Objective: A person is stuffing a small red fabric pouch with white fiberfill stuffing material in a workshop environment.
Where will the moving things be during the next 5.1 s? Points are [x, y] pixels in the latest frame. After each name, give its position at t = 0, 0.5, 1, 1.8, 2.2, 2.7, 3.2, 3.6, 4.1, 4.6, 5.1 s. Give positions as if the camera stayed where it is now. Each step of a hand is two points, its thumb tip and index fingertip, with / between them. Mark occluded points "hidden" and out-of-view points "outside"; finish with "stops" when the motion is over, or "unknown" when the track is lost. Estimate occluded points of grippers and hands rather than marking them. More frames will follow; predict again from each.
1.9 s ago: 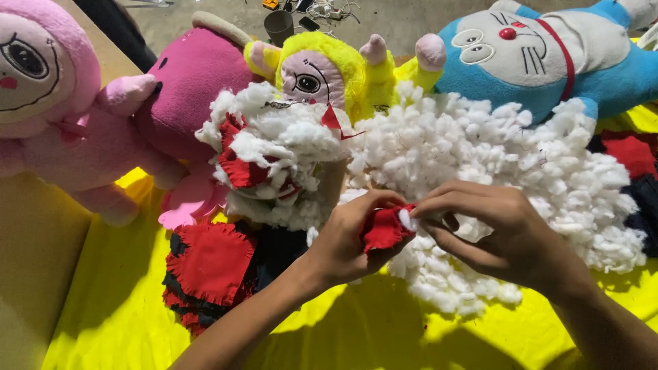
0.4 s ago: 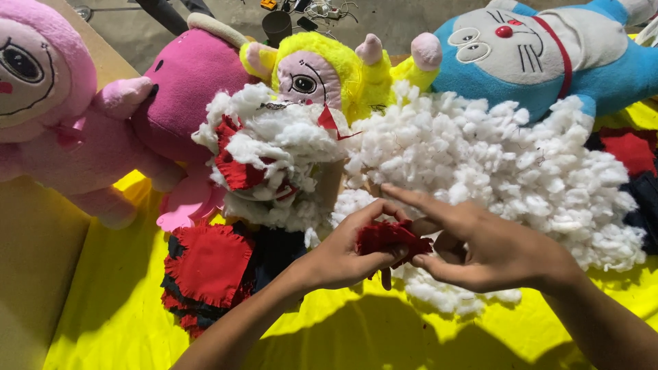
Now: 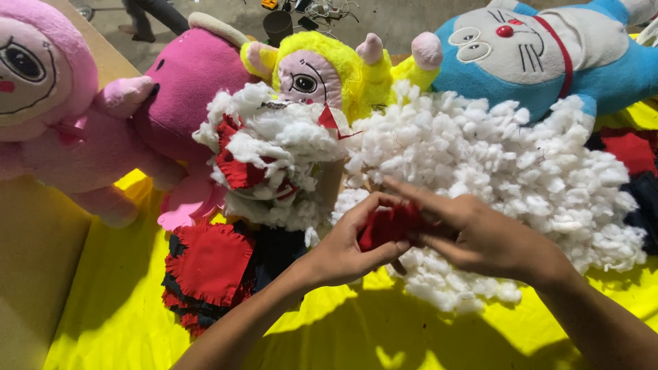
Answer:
small red fabric pouch: [391, 227] [388, 182] [390, 197] [395, 205] [391, 206] [391, 204] [380, 206] [380, 201] [381, 204] [386, 208] [393, 217]
white fiberfill tuft: hidden hidden hidden hidden hidden hidden hidden [439, 197] [424, 197] [433, 203] [437, 214]
left hand: [407, 244]/[409, 219] [387, 185]/[372, 189] [381, 201]/[392, 223] [382, 202]/[391, 196] [377, 203]/[384, 196] [376, 201]/[389, 225] [367, 207]/[381, 209] [378, 207]/[375, 194] [376, 209]/[373, 197] [384, 212]/[387, 216] [389, 218]/[392, 228]
right hand: [415, 243]/[384, 178] [412, 204]/[428, 148] [407, 215]/[418, 197] [415, 239]/[417, 216] [413, 233]/[396, 219] [426, 221]/[409, 207] [419, 209]/[440, 167] [433, 202]/[445, 193] [426, 215]/[433, 207] [432, 211]/[432, 203] [426, 221]/[427, 191]

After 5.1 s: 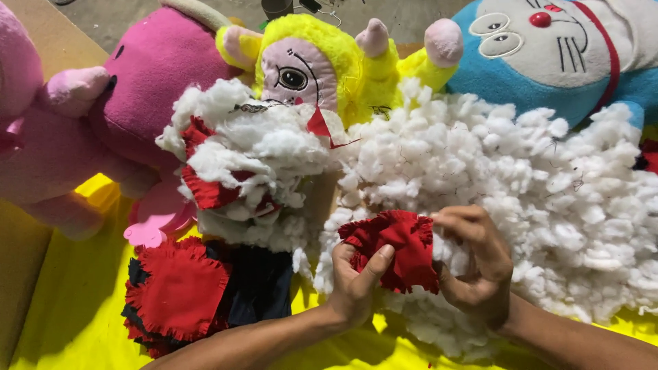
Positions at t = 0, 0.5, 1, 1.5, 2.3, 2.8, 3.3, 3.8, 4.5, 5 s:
small red fabric pouch: [393, 248] [407, 254] [393, 239] [387, 240] [390, 247] [388, 250] [385, 244] stops
white fiberfill tuft: [447, 250] [458, 250] [468, 250] [435, 235] [440, 254] [425, 256] hidden hidden hidden hidden
left hand: [388, 247]/[392, 258] [400, 253]/[404, 235] [373, 235]/[378, 281] [390, 248]/[397, 250] [400, 247]/[397, 263] [392, 241]/[392, 265] [402, 262]/[386, 227] [381, 239]/[394, 241] [409, 249]/[398, 234] [408, 249]/[393, 225]
right hand: [433, 259]/[436, 219] [438, 248]/[429, 227] [471, 260]/[452, 257] [434, 249]/[441, 239] [459, 264]/[459, 255] [427, 263]/[427, 255] [444, 267]/[427, 235] [425, 262]/[419, 257] [425, 264]/[469, 242] [416, 282]/[448, 211]

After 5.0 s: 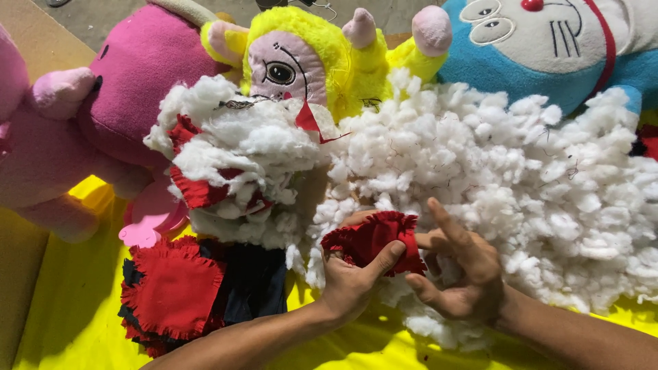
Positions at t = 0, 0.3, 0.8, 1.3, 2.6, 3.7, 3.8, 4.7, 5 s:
small red fabric pouch: [374, 243] [384, 240] [381, 244] [394, 254] [387, 257] [384, 265] [379, 261] [376, 241] [373, 239]
white fiberfill tuft: hidden hidden hidden hidden hidden [415, 228] [430, 231] [437, 247] [421, 247]
left hand: [399, 243]/[385, 219] [388, 239]/[384, 265] [384, 246]/[390, 255] [401, 259]/[401, 234] [372, 249]/[397, 230] [360, 246]/[380, 244] [353, 239]/[374, 235] [373, 242]/[372, 225] [373, 247]/[357, 211]
right hand: [408, 277]/[438, 205] [412, 265]/[448, 213] [428, 266]/[442, 243] [405, 280]/[414, 270] [393, 283]/[399, 267] [429, 245]/[426, 235] [448, 240]/[455, 234] [445, 253]/[449, 243] [426, 259]/[436, 245]

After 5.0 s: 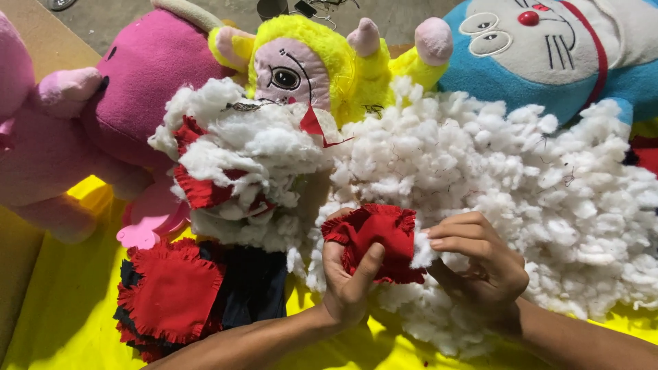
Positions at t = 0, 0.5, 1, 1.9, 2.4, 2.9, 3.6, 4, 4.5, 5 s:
small red fabric pouch: [374, 243] [377, 244] [375, 243] [378, 250] [382, 258] [382, 247] [378, 246] [379, 250] [381, 254] [388, 262]
white fiberfill tuft: [423, 250] [440, 261] [425, 263] [423, 254] hidden hidden hidden hidden hidden hidden
left hand: [375, 250]/[358, 215] [386, 245]/[362, 215] [385, 242]/[362, 215] [407, 261]/[371, 222] [417, 274]/[378, 229] [395, 255]/[369, 226] [386, 254]/[372, 232] [387, 256]/[372, 230] [387, 257]/[375, 235] [375, 263]/[378, 240]
right hand: [428, 261]/[437, 248] [442, 274]/[457, 256] [431, 280]/[437, 268] [415, 259]/[421, 245] [410, 292]/[390, 270] [406, 273]/[407, 257] [398, 271]/[403, 255] [399, 277]/[411, 264] [394, 279]/[405, 272] [399, 278]/[418, 278]

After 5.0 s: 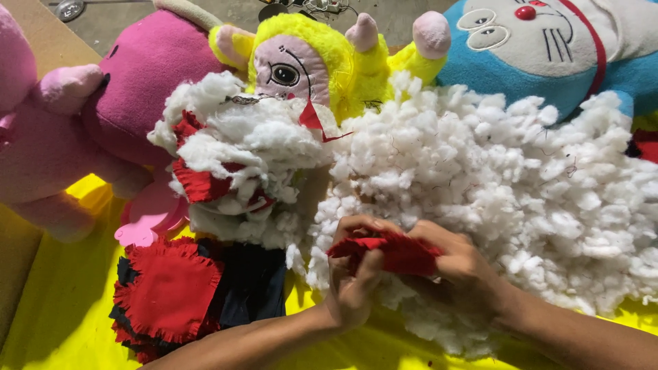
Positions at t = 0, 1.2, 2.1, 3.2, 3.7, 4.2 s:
small red fabric pouch: [389, 254] [406, 236] [406, 236] [401, 242] [398, 242] [385, 232]
left hand: [375, 253]/[377, 231] [391, 240]/[377, 218] [389, 242]/[377, 219] [390, 245]/[385, 266] [389, 241]/[401, 238] [381, 241]/[386, 218]
right hand: [399, 271]/[420, 271] [413, 261]/[429, 239] [400, 272]/[401, 248] [405, 281]/[407, 255] [400, 280]/[407, 253] [459, 226]/[460, 186]

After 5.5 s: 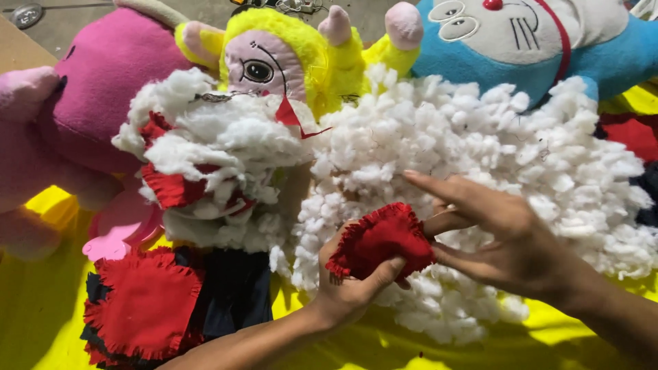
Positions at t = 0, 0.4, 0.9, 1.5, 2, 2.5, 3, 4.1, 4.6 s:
small red fabric pouch: [382, 244] [379, 241] [374, 238] [367, 235] [369, 238] [372, 247] [373, 251] [374, 251] [382, 258]
white fiberfill tuft: hidden hidden hidden hidden [469, 181] [424, 238] hidden hidden hidden
left hand: [401, 259]/[387, 233] [393, 249]/[385, 229] [388, 245]/[384, 223] [377, 239]/[386, 246] [378, 244]/[376, 237] [381, 255]/[381, 227] [387, 256]/[375, 242] [379, 252]/[374, 236] [381, 263]/[385, 277]
right hand: [424, 251]/[414, 174] [423, 281]/[394, 184] [447, 247]/[421, 168] [456, 223]/[459, 204] [454, 203]/[457, 175] [434, 253]/[426, 224] [421, 286]/[377, 256] [400, 302]/[391, 280] [403, 308]/[411, 286]

